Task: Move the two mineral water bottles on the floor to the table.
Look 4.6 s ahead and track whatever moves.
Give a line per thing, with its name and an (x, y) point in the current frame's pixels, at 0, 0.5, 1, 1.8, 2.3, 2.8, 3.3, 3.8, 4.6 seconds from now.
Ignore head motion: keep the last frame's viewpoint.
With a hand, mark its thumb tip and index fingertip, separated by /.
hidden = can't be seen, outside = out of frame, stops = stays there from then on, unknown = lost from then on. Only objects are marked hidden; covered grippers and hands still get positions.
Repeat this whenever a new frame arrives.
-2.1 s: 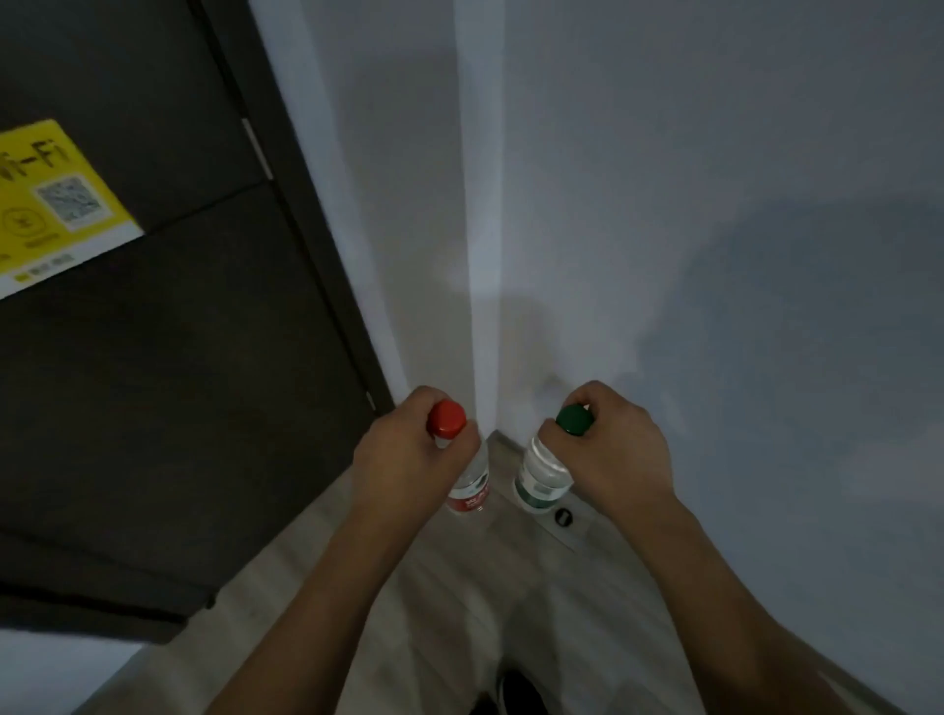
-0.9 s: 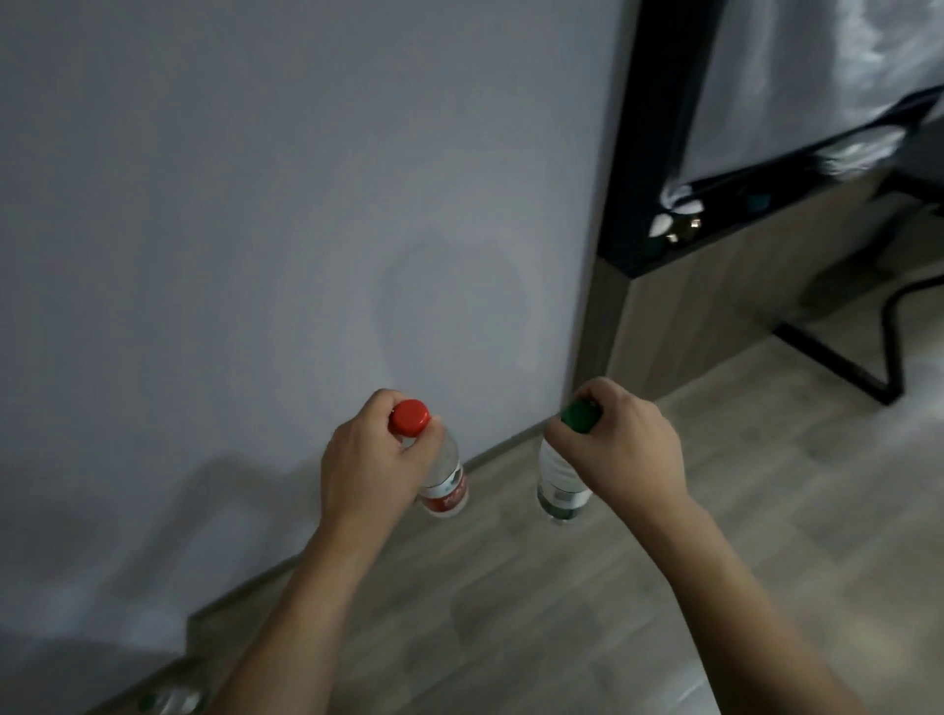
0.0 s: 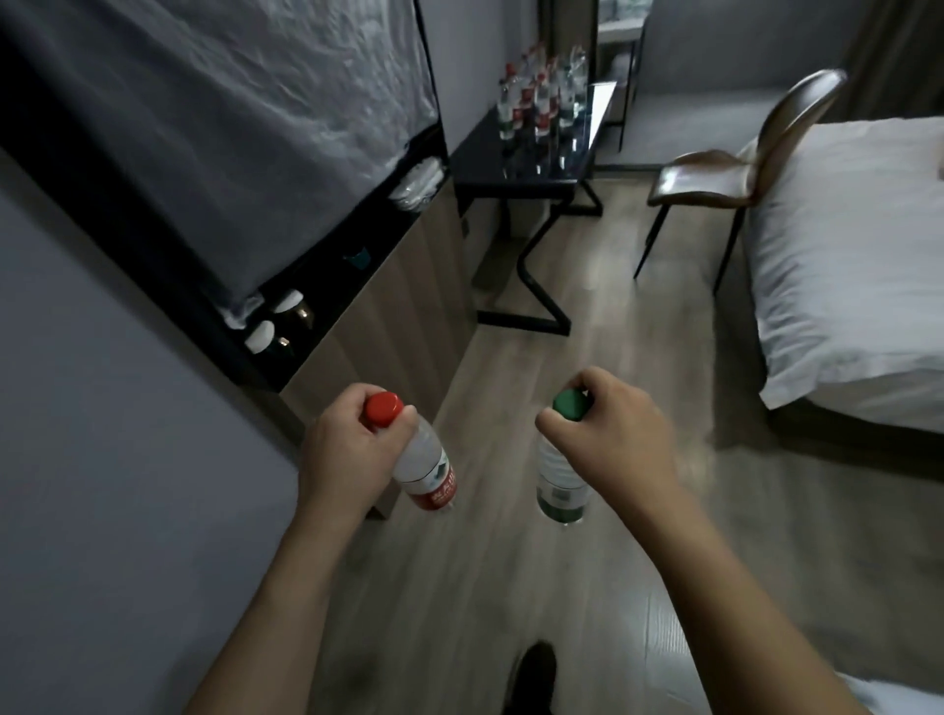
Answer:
red-capped water bottle: (419, 457) (504, 290) (582, 206) (644, 124) (644, 77) (645, 49) (609, 56) (556, 70) (524, 101)
green-capped water bottle: (563, 466) (598, 289) (657, 217) (700, 129) (684, 77) (675, 54) (637, 54) (578, 64) (523, 96)
left hand: (412, 409)/(394, 413) (505, 262)/(491, 261) (584, 178)/(572, 179) (644, 100)/(638, 100) (643, 64)/(638, 64) (641, 37)/(636, 37) (605, 46)/(600, 46) (550, 62)/(547, 64) (518, 99)/(514, 97)
right hand: (549, 414)/(568, 408) (597, 257)/(611, 254) (652, 185)/(664, 187) (695, 108)/(707, 110) (684, 64)/(690, 63) (669, 42)/(675, 42) (627, 43)/(632, 43) (571, 58)/(572, 58) (514, 91)/(514, 89)

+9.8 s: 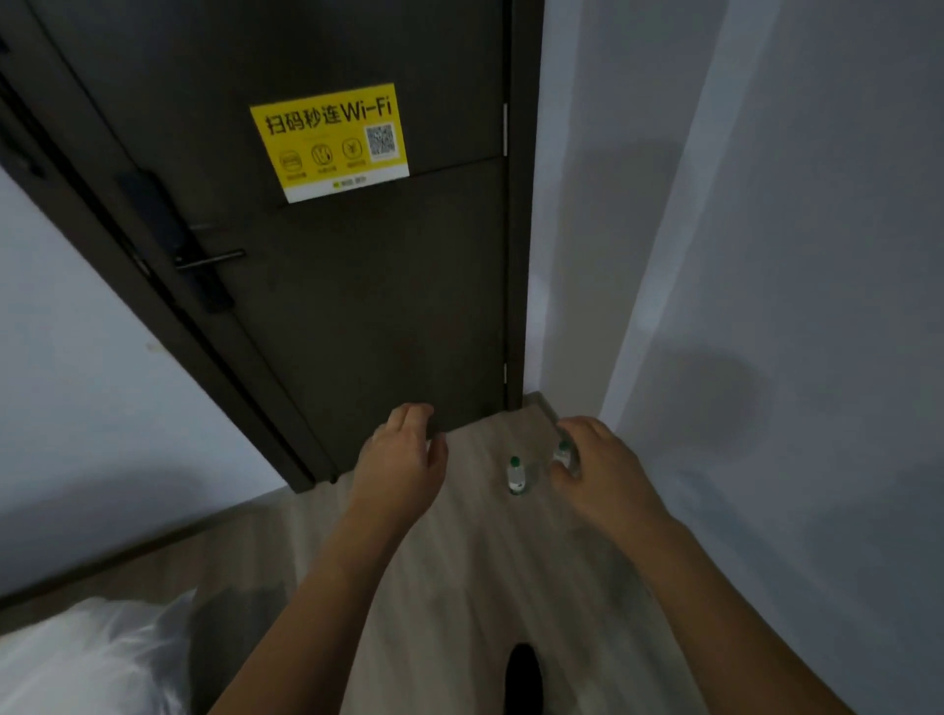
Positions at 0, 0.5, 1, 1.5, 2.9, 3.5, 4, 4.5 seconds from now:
green-capped water bottle: (516, 475) (516, 475) (516, 475) (520, 474) (498, 264) (557, 273) (661, 313) (823, 502)
green-capped water bottle: (565, 454) (565, 454) (565, 454) (554, 462) (566, 279) (613, 292) (710, 362) (882, 658)
left hand: (441, 436)/(429, 408) (471, 314)/(464, 301) (510, 407)/(506, 399) (522, 465)/(516, 453) (509, 230)/(497, 228) (577, 242)/(563, 239) (692, 288)/(675, 278) (895, 487)/(862, 454)
right hand: (550, 458)/(556, 422) (548, 333)/(551, 316) (542, 415)/(550, 399) (555, 447)/(568, 445) (569, 240)/(581, 243) (628, 254)/(642, 255) (744, 323)/(759, 333) outside

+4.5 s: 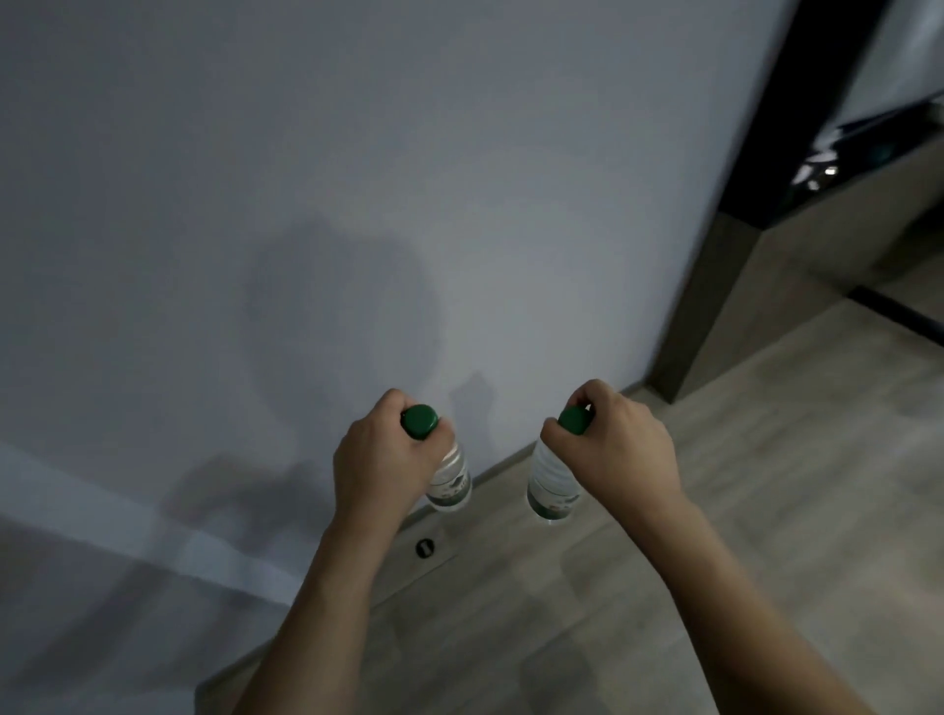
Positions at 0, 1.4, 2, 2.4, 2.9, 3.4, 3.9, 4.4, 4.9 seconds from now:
green-capped water bottle: (443, 466) outside outside outside outside outside outside outside outside
green-capped water bottle: (556, 472) outside outside outside outside outside outside outside outside
left hand: (440, 421)/(413, 434) outside outside outside outside outside outside outside outside
right hand: (549, 418)/(569, 413) outside outside outside outside outside outside outside outside

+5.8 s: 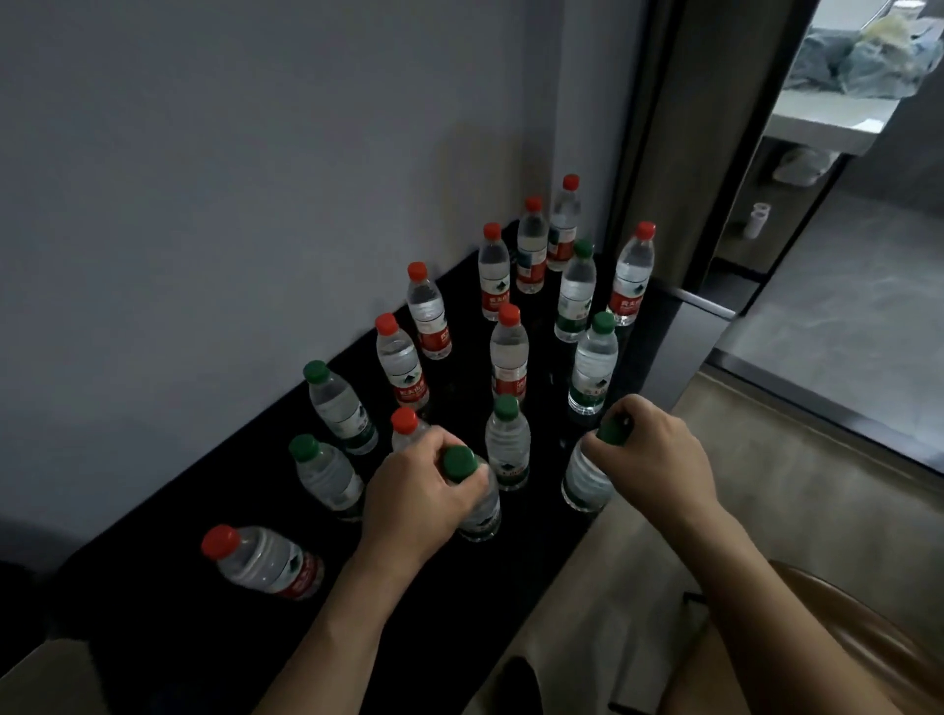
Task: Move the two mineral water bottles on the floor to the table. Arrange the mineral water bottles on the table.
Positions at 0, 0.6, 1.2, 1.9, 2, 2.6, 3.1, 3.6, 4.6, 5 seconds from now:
red-capped water bottle: (265, 562) (265, 562) (265, 562) (265, 562) (265, 562) (265, 562) (265, 562) (278, 570) (275, 572) (148, 545)
green-capped water bottle: (329, 478) (329, 478) (329, 478) (329, 478) (329, 478) (329, 478) (329, 478) (340, 489) (333, 491) (204, 482)
green-capped water bottle: (475, 498) (472, 460) (462, 466) stops
green-capped water bottle: (593, 469) (548, 399) (519, 399) (525, 407) (524, 407) (530, 419) stops
left hand: (486, 467)/(462, 464) (483, 416)/(457, 421) (473, 429)/(455, 430) (459, 426)/(452, 439) (457, 426)/(450, 436) (467, 446)/(425, 445) (357, 569)/(354, 579) (235, 528)/(182, 554) (222, 536)/(214, 536) (78, 516)/(35, 506)
right hand: (586, 437)/(606, 428) (538, 370)/(552, 358) (505, 376)/(507, 364) (495, 371)/(501, 360) (494, 373)/(499, 361) (527, 368)/(529, 337) (439, 483)/(409, 461) (299, 473)/(290, 455) (278, 474)/(289, 444) (128, 443)/(161, 432)

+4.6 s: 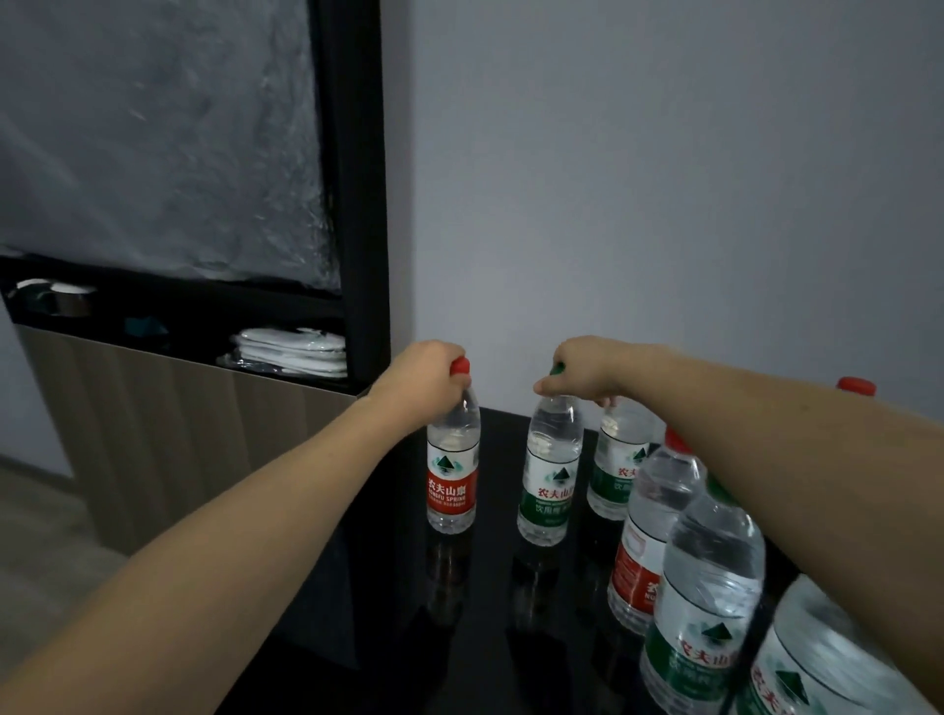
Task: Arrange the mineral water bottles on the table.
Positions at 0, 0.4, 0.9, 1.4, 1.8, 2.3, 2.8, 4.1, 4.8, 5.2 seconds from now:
red-capped water bottle: (453, 451) (434, 375) (420, 341) (420, 341) (421, 339) (427, 354) stops
green-capped water bottle: (550, 461) (492, 372) (458, 344) (446, 338) (447, 337) (456, 334) (456, 334) (456, 334) hidden hidden
green-capped water bottle: (705, 597) (705, 597) (705, 597) (705, 597) (705, 597) (705, 597) (705, 597) (700, 607) (493, 403) (478, 358)
green-capped water bottle: (819, 663) (819, 663) (819, 663) (819, 663) (819, 663) (819, 663) (819, 663) (827, 668) (608, 423) (550, 344)
left hand: (466, 374)/(463, 373) (437, 321)/(433, 303) (423, 306)/(421, 293) (427, 311)/(427, 299) (428, 309)/(429, 297) (440, 283)/(423, 267) (538, 327)/(513, 299) (759, 508)/(748, 475) (524, 267)/(522, 237) (490, 280)/(490, 263)
right hand: (535, 386)/(565, 386) (493, 310)/(511, 318) (458, 305)/(470, 310) (443, 296)/(458, 308) (439, 295)/(459, 313) (479, 295)/(497, 280) (633, 340)/(639, 316) (812, 567)/(888, 553) (621, 292)/(652, 283) (546, 282)/(556, 268)

